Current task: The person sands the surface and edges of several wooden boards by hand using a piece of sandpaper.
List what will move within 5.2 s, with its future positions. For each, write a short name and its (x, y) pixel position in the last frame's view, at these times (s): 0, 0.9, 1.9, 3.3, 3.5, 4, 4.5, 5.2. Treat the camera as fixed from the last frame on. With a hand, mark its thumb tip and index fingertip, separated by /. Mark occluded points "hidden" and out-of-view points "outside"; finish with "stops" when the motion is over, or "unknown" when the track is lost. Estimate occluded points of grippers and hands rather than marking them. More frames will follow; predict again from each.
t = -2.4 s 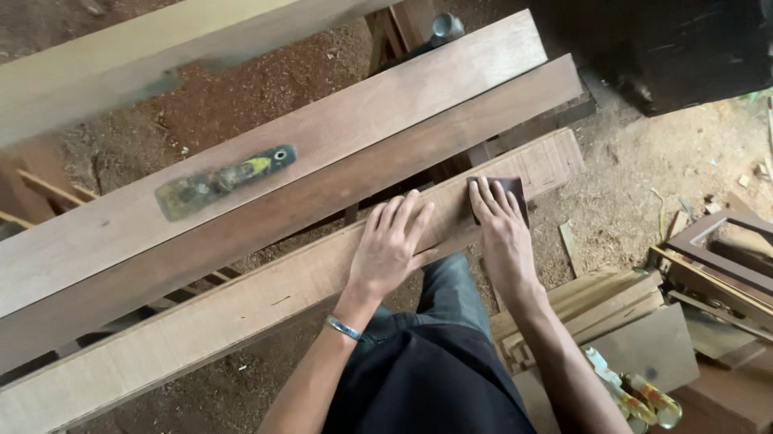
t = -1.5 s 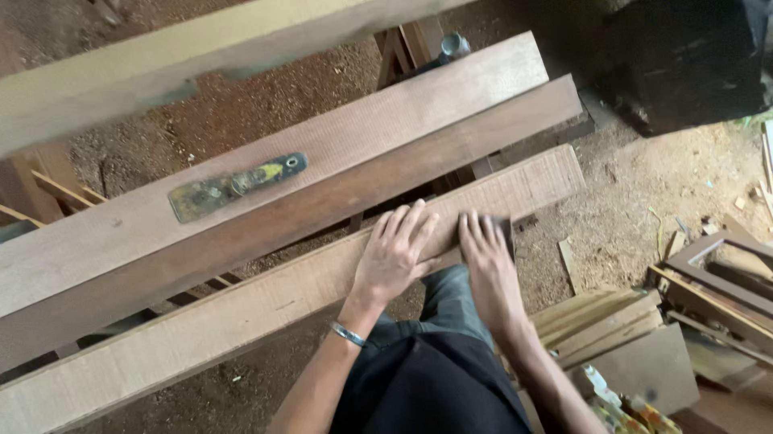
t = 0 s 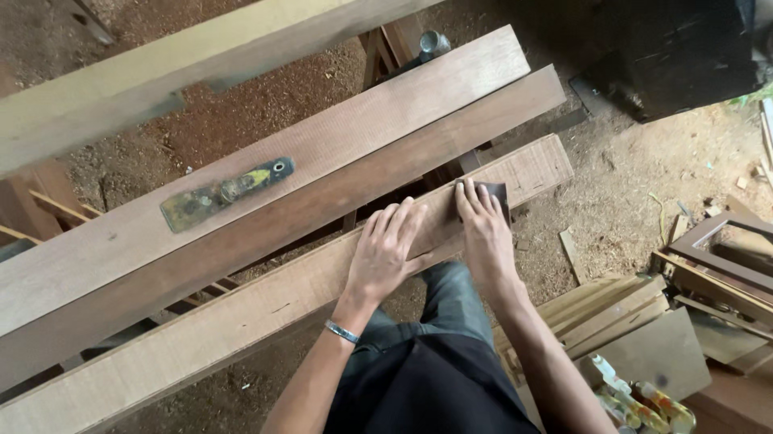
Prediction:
dark folded sandpaper: (484, 204) (493, 220) (477, 226) (497, 183) (462, 216) (458, 213) (469, 201) (473, 200)
right hand: (478, 240)/(465, 196) (485, 236)/(469, 194) (485, 239)/(457, 204) (476, 212)/(475, 195) (472, 213)/(469, 194) (460, 214)/(462, 188) (465, 216)/(465, 191) (480, 207)/(475, 181)

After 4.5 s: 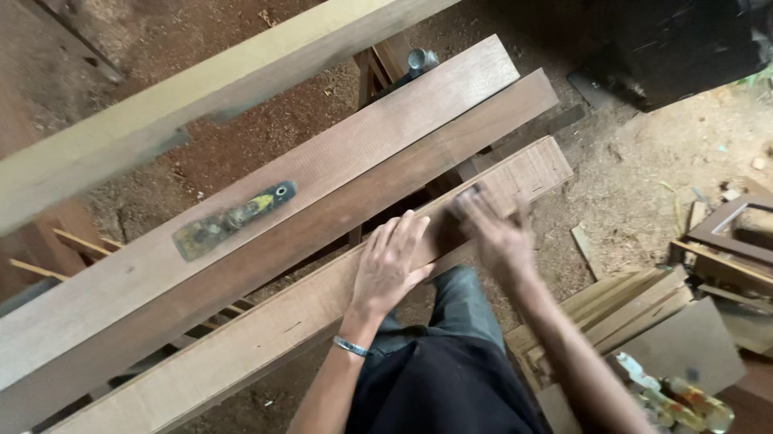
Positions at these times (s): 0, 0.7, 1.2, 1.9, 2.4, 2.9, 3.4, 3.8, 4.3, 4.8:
dark folded sandpaper: (467, 203) (471, 201) (470, 221) (447, 208) (454, 228) (487, 206) (486, 195) (453, 228) (449, 254) (428, 261)
left hand: (432, 270)/(421, 217) (429, 268)/(421, 217) (426, 269)/(420, 217) (425, 270)/(419, 219) (426, 272)/(417, 214) (428, 268)/(419, 219) (429, 267)/(420, 217) (433, 267)/(430, 215) (447, 279)/(435, 233) (453, 258)/(442, 238)
right hand: (465, 218)/(462, 194) (479, 207)/(471, 183) (469, 221)/(461, 196) (457, 243)/(450, 214) (464, 231)/(458, 207) (485, 220)/(475, 199) (477, 217)/(472, 197) (438, 254)/(438, 226) (454, 255)/(440, 256) (442, 249)/(414, 255)

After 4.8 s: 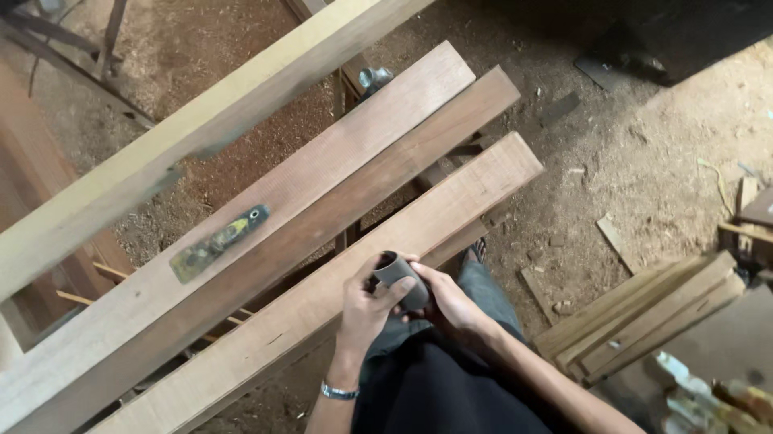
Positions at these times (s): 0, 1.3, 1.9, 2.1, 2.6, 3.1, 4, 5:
dark folded sandpaper: (400, 282) (381, 258) (386, 257) (427, 231) (459, 221) (452, 220) (454, 222) (413, 243)
left hand: (415, 280)/(411, 259) (401, 266)/(386, 245) (424, 257)/(406, 238) (445, 245)/(428, 226) (463, 247)/(453, 218) (459, 238)/(451, 209) (469, 238)/(452, 217) (430, 250)/(427, 220)
right hand: (418, 268)/(393, 275) (508, 149)/(496, 144) (497, 156)/(485, 150) stops

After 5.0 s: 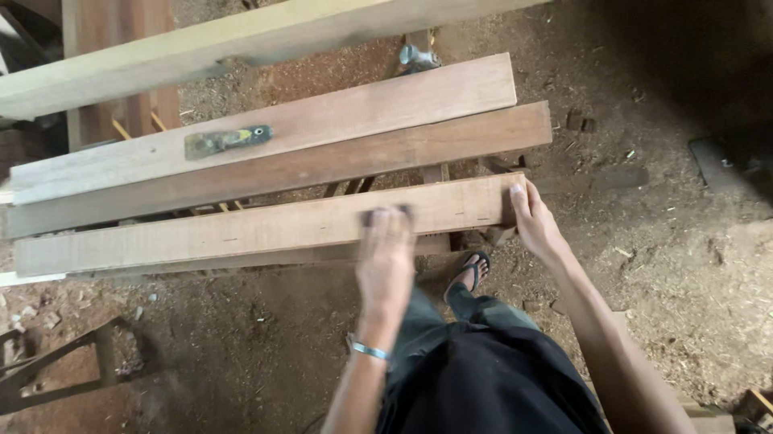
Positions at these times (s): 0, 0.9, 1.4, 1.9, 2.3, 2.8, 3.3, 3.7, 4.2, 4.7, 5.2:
dark folded sandpaper: (386, 221) (408, 220) (363, 221) (349, 204) (358, 207) (365, 198) (402, 198) (412, 189) (417, 207) (395, 227) (354, 212)
left hand: (399, 234)/(409, 206) (420, 230)/(423, 205) (401, 232)/(390, 207) (390, 213)/(386, 199) (401, 217)/(395, 194) (399, 216)/(393, 190) (406, 220)/(413, 197) (422, 214)/(417, 189) (420, 222)/(419, 194) (408, 234)/(417, 209) (391, 226)/(383, 199)

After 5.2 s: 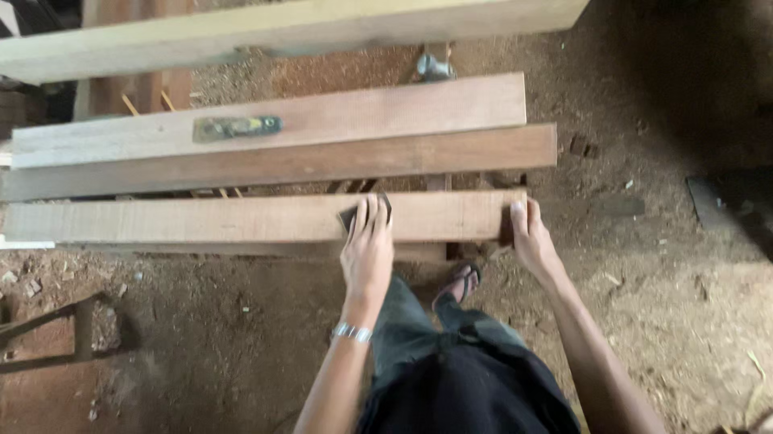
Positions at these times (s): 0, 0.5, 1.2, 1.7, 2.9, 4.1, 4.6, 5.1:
dark folded sandpaper: (365, 213) (397, 213) (378, 204) (424, 212) (428, 196) (380, 204) (421, 208) (431, 227)
left hand: (400, 230)/(395, 202) (398, 231)/(411, 202) (411, 228)/(413, 204) (427, 226)/(432, 197) (437, 222)/(444, 191) (394, 223)/(400, 194) (421, 227)/(425, 202) (437, 236)/(441, 209)

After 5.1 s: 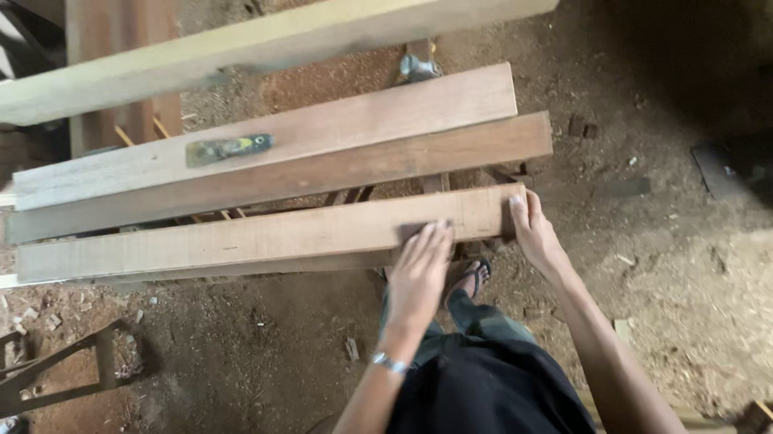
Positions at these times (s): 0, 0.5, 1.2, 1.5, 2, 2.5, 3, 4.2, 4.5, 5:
dark folded sandpaper: (423, 235) (390, 238) (415, 208) (383, 223) (425, 203) (446, 225) (432, 235) (435, 197) (426, 208) (459, 238)
left hand: (430, 243)/(431, 216) (406, 243)/(409, 219) (421, 228)/(425, 201) (416, 231)/(417, 203) (444, 235)/(444, 211) (451, 233)/(453, 208) (449, 242)/(469, 216) (448, 230)/(452, 208) (454, 231)/(458, 209) (458, 243)/(470, 217)

